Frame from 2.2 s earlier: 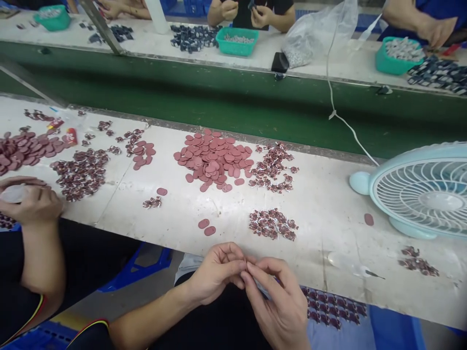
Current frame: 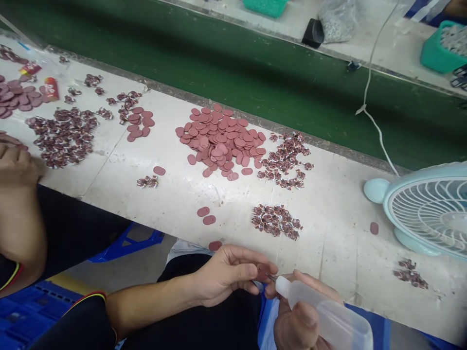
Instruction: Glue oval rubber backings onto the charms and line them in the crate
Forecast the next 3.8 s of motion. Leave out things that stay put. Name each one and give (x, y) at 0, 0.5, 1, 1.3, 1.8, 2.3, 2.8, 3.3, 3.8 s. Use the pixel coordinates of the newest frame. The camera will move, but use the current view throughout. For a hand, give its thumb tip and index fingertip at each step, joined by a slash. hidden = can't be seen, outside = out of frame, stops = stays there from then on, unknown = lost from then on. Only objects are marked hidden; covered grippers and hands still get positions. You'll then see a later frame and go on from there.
translucent needle-tip glue bottle: (325, 313) (336, 319) (361, 308) (343, 266) (351, 270) stops
reddish oval rubber backing: (263, 272) (262, 271) (261, 265) (253, 253) (243, 246) (232, 237) (235, 241) (252, 264) (255, 266)
maroon and silver charm: hidden hidden hidden hidden hidden (265, 236) (266, 251) (261, 270) (261, 266)
left hand: (259, 269)/(266, 262) (259, 267)/(268, 261) (257, 262)/(266, 257) (248, 250)/(255, 244) (237, 243)/(247, 238) (229, 230)/(238, 229) (231, 237)/(239, 234) (248, 272)/(246, 262) (252, 269)/(252, 271)
right hand: (300, 298)/(294, 264) (314, 307)/(306, 280) (367, 305)/(330, 282) (366, 266)/(328, 259) (273, 254)/(273, 246) (266, 241)/(261, 232) (267, 253)/(266, 251) (260, 279)/(260, 266) (261, 275)/(260, 261)

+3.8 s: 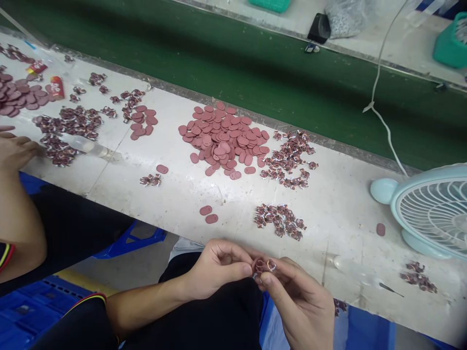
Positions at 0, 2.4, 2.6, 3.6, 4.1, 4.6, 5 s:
translucent needle-tip glue bottle: (355, 270) (355, 270) (355, 270) (348, 324) (347, 322) (353, 323) (348, 267)
reddish oval rubber backing: (206, 210) (205, 220) (234, 241) (275, 275) (272, 270) (271, 268) (257, 252)
left hand: (255, 269)/(255, 271) (204, 219)/(202, 211) (226, 241)/(227, 232) (274, 284)/(280, 264) (272, 280)/(277, 261) (268, 275)/(275, 258) (255, 257)/(260, 243)

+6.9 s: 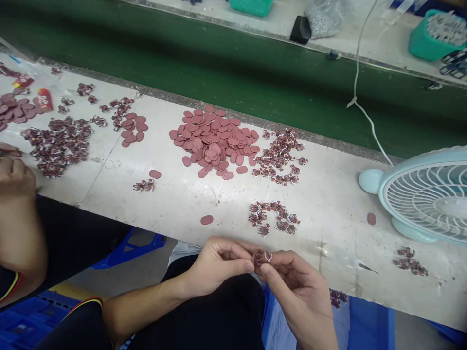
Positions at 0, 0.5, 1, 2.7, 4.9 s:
translucent needle-tip glue bottle: (338, 257) (338, 257) (338, 257) (338, 257) (337, 300)
reddish oval rubber backing: (207, 220) (207, 220) (206, 219) (212, 221) (258, 256)
maroon and silver charm: (263, 258) (273, 260) outside hidden hidden
left hand: (257, 268)/(255, 265) (249, 259)/(250, 247) (209, 224)/(213, 216) (214, 216)/(210, 214) (256, 261)/(263, 247)
right hand: (262, 267)/(264, 264) (275, 268)/(278, 263) outside (389, 319)/(371, 317) (321, 293)/(302, 254)

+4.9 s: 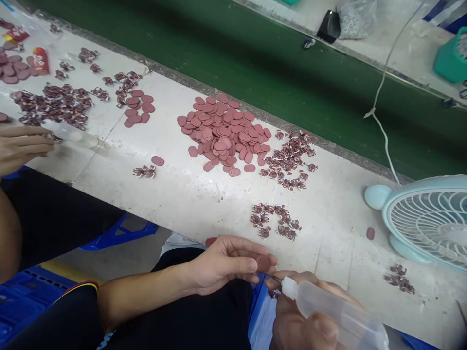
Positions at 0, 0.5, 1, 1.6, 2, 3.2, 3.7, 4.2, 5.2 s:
translucent needle-tip glue bottle: (337, 315) (337, 263) stops
reddish oval rubber backing: (263, 262) (249, 245) (238, 237) (255, 259) (256, 260) (257, 260) (311, 314) (335, 338) hidden
reddish oval rubber backing: (211, 241) hidden hidden hidden hidden hidden (212, 241) (214, 239) (218, 234)
maroon and silver charm: (263, 232) (263, 232) (265, 232) (261, 262) (259, 261) (260, 259) (308, 307) (330, 328) hidden
left hand: (261, 267)/(267, 252) (245, 248)/(252, 235) (236, 238)/(243, 229) (250, 267)/(256, 249) (253, 270)/(247, 266) (252, 263)/(255, 264) (210, 242)/(214, 240) (221, 249)/(215, 246) (230, 232)/(228, 232)
right hand: (329, 311)/(310, 266) (353, 270)/(305, 259) (261, 231)/(267, 238) (263, 273)/(262, 256) (261, 272)/(257, 258) (260, 269)/(260, 258) unknown

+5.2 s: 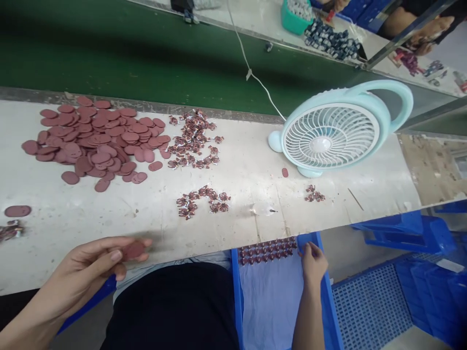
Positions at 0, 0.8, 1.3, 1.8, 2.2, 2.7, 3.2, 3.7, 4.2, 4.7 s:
translucent needle-tip glue bottle: (260, 209) (243, 249) (211, 261) (215, 262) (218, 263) (264, 231) (270, 215) stops
reddish oval rubber backing: (133, 250) (175, 252) (169, 256) (170, 257) (171, 258) (164, 255) (145, 244) (146, 248) (153, 253) (160, 259)
maroon and silver charm: hidden hidden hidden hidden hidden hidden hidden (207, 230) (207, 235) (174, 254)
left hand: (133, 243)/(140, 242) (170, 261)/(179, 240) (165, 265)/(178, 243) (165, 267)/(178, 244) (166, 267)/(179, 245) (159, 263)/(171, 242) (141, 249)/(149, 234) (143, 251)/(152, 237) (151, 258)/(161, 244) (157, 270)/(160, 251)
right hand: (306, 240)/(306, 240) (236, 246)/(236, 231) (193, 259)/(205, 244) unknown

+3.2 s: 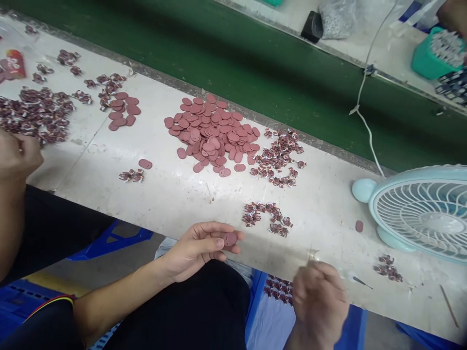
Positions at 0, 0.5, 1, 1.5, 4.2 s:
reddish oval rubber backing: (230, 239) (228, 242) (233, 251) (244, 263) hidden
maroon and silver charm: hidden (263, 247) (265, 253) (251, 262) hidden
left hand: (227, 243)/(234, 231) (227, 245)/(233, 235) (233, 255)/(240, 245) (240, 272)/(244, 255) (223, 231)/(219, 224)
right hand: (309, 269)/(314, 261) (274, 250)/(266, 243) (261, 258)/(262, 251) (250, 272)/(249, 256) (342, 349)/(344, 349)

